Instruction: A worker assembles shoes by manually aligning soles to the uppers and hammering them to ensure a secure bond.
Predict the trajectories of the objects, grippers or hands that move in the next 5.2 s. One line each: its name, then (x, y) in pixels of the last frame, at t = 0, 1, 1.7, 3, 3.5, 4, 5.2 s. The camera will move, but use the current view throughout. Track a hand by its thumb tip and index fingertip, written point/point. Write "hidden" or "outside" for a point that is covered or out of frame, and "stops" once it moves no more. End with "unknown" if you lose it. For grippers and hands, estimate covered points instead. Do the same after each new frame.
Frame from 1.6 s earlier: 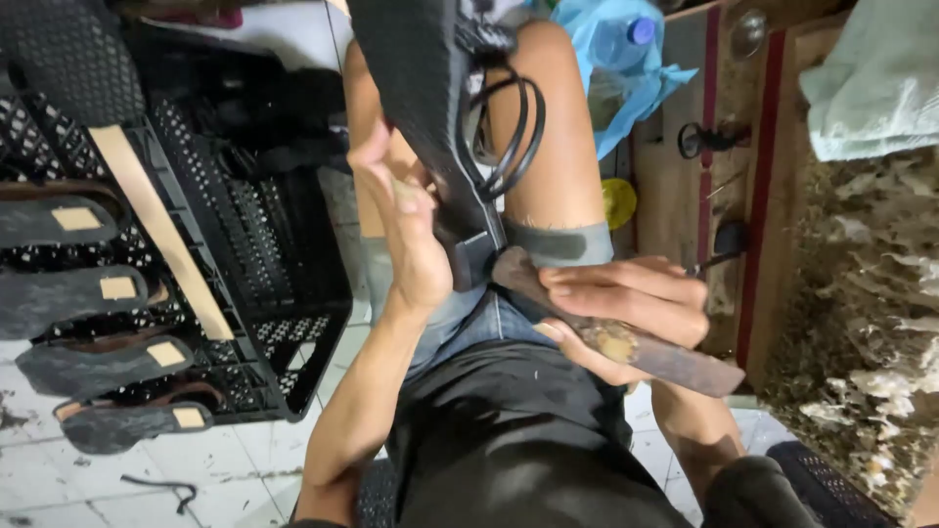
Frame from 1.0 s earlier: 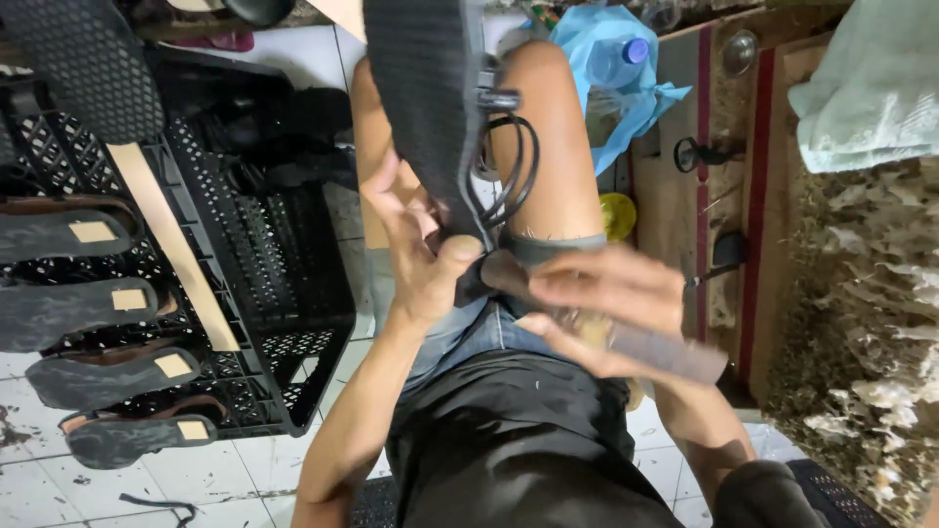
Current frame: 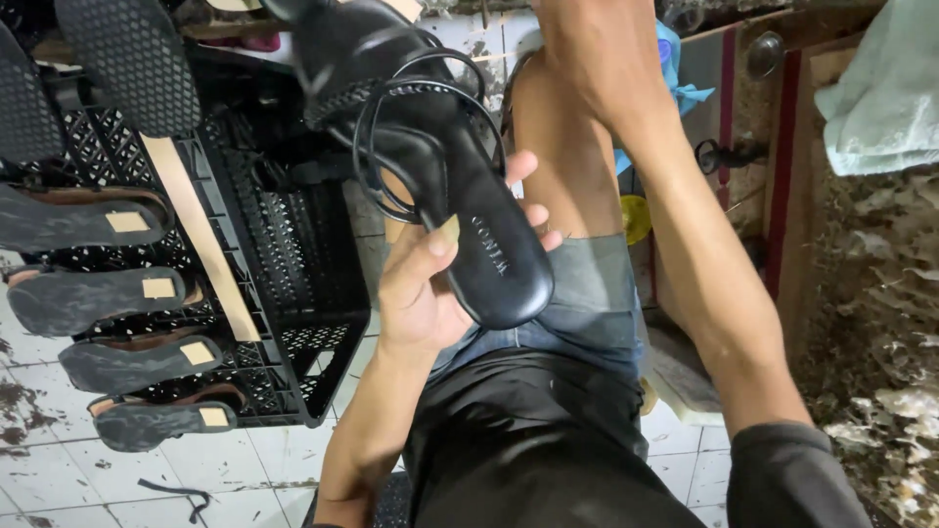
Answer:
black strappy heeled sandal: (425, 154) (447, 216) (422, 172) (560, 145) (559, 165) (664, 202) (477, 211)
left hand: (455, 235)/(489, 161) (448, 272)/(495, 184) (465, 328)/(486, 234) (502, 308)/(537, 236) (617, 355)/(548, 259) (561, 367)/(549, 314) (435, 159)/(420, 138)

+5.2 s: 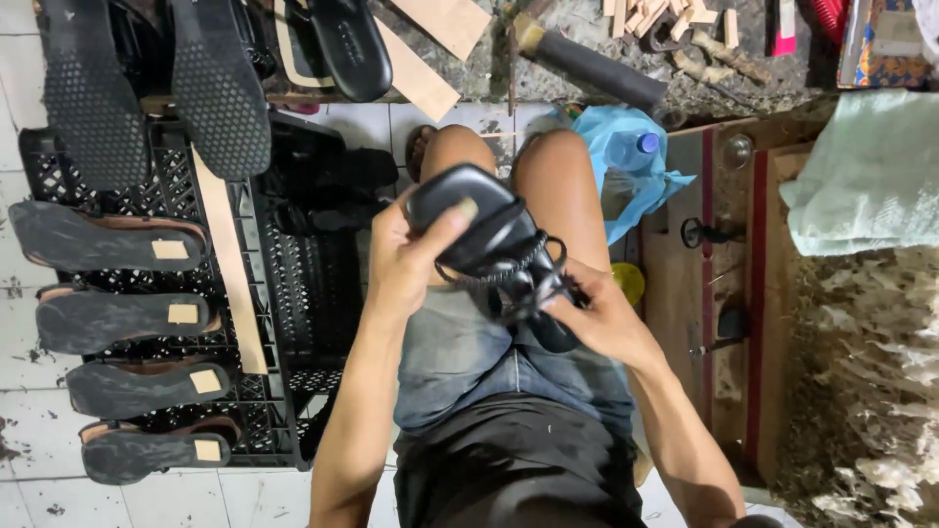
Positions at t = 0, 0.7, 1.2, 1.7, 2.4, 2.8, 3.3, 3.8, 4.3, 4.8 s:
black strappy heeled sandal: (499, 252) (503, 226) (529, 242) (540, 333) (601, 365) (911, 208) hidden hidden hidden hidden
black strappy heeled sandal: (348, 37) outside (304, 21) (499, 117) (651, 119) hidden hidden hidden hidden hidden
left hand: (471, 207)/(459, 191) (391, 14)/outside (365, 79)/(254, 48) (485, 289)/(478, 161) (632, 345)/(601, 255) unknown
right hand: (535, 291)/(538, 292) (536, 296)/(573, 224) (580, 302)/(628, 236) (526, 310)/(608, 250) (621, 369)/(735, 269) (769, 384)/outside unknown

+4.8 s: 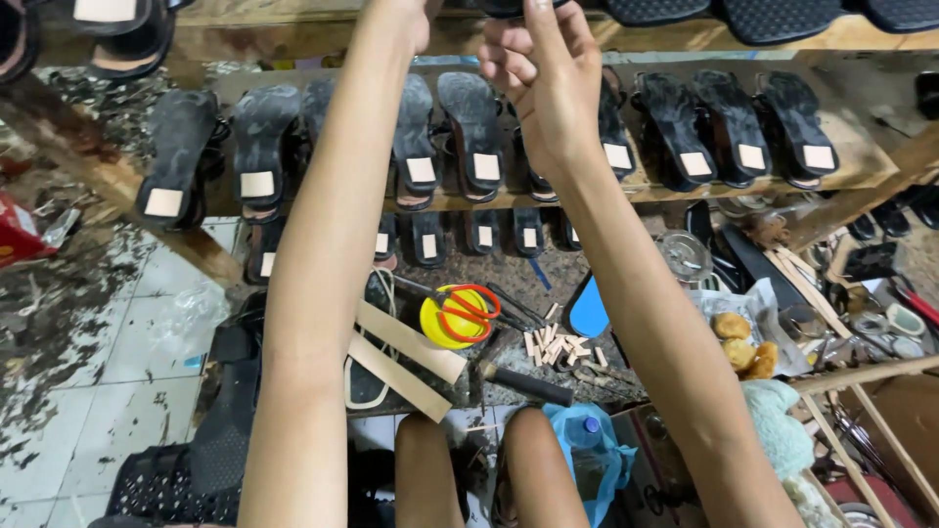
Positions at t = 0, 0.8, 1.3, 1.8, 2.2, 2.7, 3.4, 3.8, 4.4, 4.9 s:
black strappy sandal upper: hidden hidden hidden hidden (26, 294) (509, 402) (818, 470) outside outside outside
black strappy sandal upper: (139, 47) hidden hidden hidden hidden (534, 502) outside outside outside outside
black rubber sole with heel: hidden hidden hidden hidden hidden hidden (793, 426) outside outside outside
black rubber sole with heel: (111, 15) hidden hidden hidden (206, 248) (582, 395) outside outside outside outside
left hand: (378, 160)/(377, 140) (169, 177)/(177, 126) unknown
right hand: (533, 10)/(530, 32) (110, 183)/(93, 108) unknown

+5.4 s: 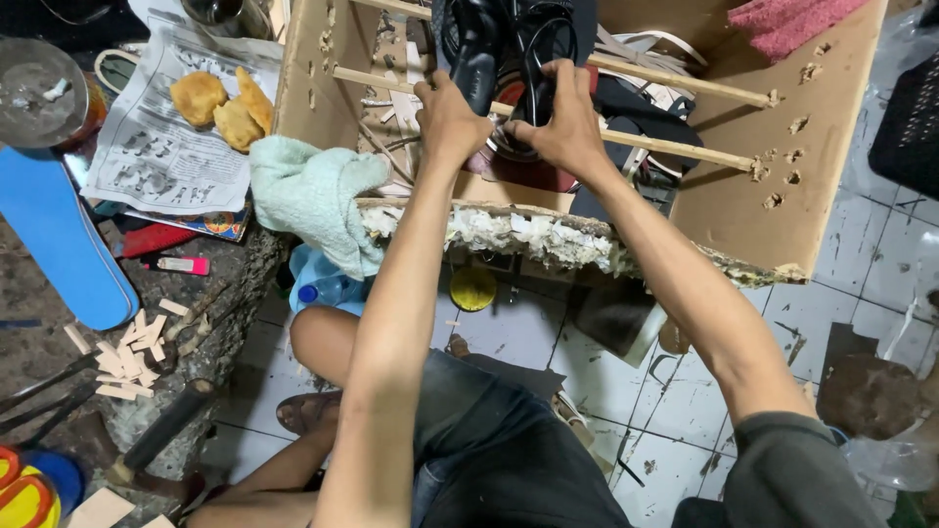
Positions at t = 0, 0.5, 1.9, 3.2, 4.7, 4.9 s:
black strappy sandal upper: (475, 47) (472, 33) (613, 75) (608, 74) (581, 65) (585, 58)
black strappy sandal upper: (544, 51) (583, 34) (685, 86) (685, 84) (658, 67) (651, 81)
black rubber sole with heel: (440, 37) (439, 21) (468, 50) (448, 34) (448, 31) (436, 30)
black rubber sole with heel: (581, 29) (526, 64) (545, 49) (515, 60) (515, 60) (512, 46)
left hand: (488, 130)/(445, 82) (487, 116)/(438, 53) (503, 124)/(531, 97) (446, 121)/(459, 72) (438, 121)/(445, 88) (436, 119)/(438, 82)
right hand: (508, 127)/(541, 77) (555, 91)/(577, 65) (675, 145)/(693, 153) (552, 158)/(607, 98) (571, 110)/(613, 102) (480, 148)/(487, 85)

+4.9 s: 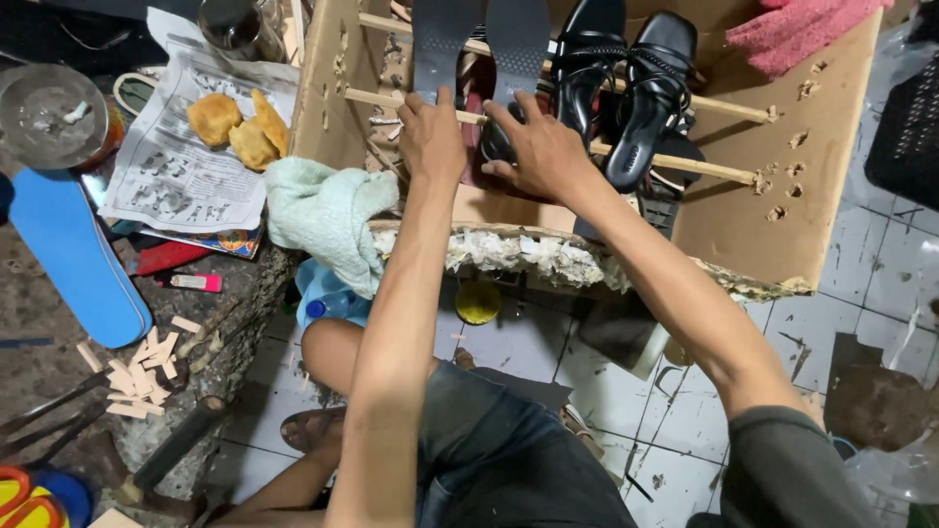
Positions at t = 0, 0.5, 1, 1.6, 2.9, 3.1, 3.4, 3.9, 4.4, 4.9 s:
black rubber sole with heel: (440, 51) (447, 48) (450, 32) (453, 45) stops
black rubber sole with heel: hidden hidden hidden hidden outside outside outside outside (340, 116) (426, 80)
black strappy sandal upper: hidden hidden hidden hidden hidden hidden hidden (7, 52) (404, 94) (631, 83)
left hand: (441, 137)/(443, 101) (443, 129)/(445, 101) (452, 120)/(424, 69) (288, 170)/(283, 116) outside outside outside (127, 173)/(73, 124) (371, 176)/(360, 130) (455, 132)/(438, 96)
right hand: (485, 165)/(491, 104) (474, 154)/(481, 106) (461, 131)/(465, 101) (276, 265)/(278, 189) outside outside outside (187, 275)/(166, 179) (390, 243)/(424, 155) (583, 191)/(639, 125)

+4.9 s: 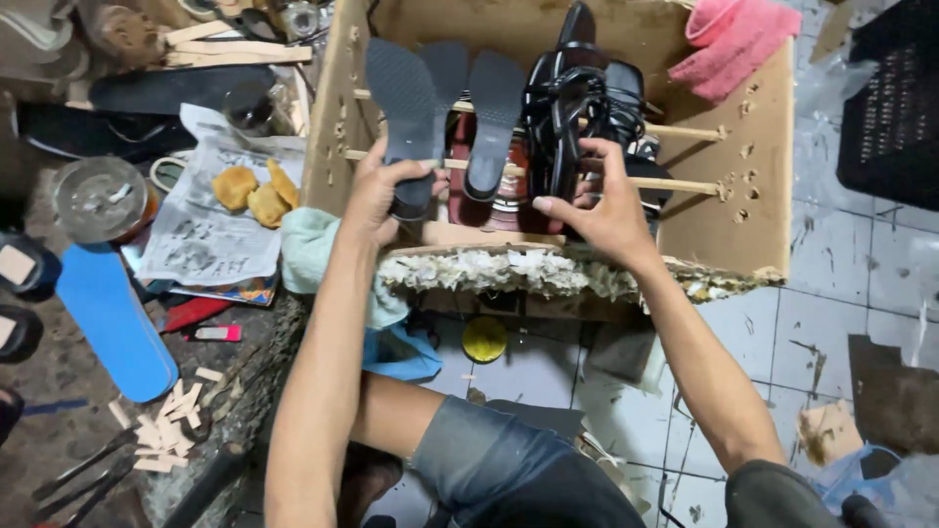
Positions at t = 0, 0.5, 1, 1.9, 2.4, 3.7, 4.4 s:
black rubber sole with heel: (446, 85) (446, 85) (446, 85) (446, 105) (439, 109) (441, 108) (444, 118)
black rubber sole with heel: (406, 125) (387, 113) (391, 106) (394, 93) (390, 96) (389, 97) (389, 108)
black strappy sandal upper: (572, 110) (687, 133) (687, 146) stops
left hand: (434, 163)/(419, 138) (407, 142)/(375, 135) (403, 176)/(371, 132) (396, 170)/(367, 124) (402, 177)/(371, 124) (443, 198)/(445, 143) (437, 245)/(432, 233)
right hand: (548, 201)/(586, 143) (648, 202)/(681, 158) (513, 181)/(513, 138) (432, 184)/(421, 141) (441, 192)/(434, 142) (474, 187)/(481, 157) (443, 255)/(435, 242)

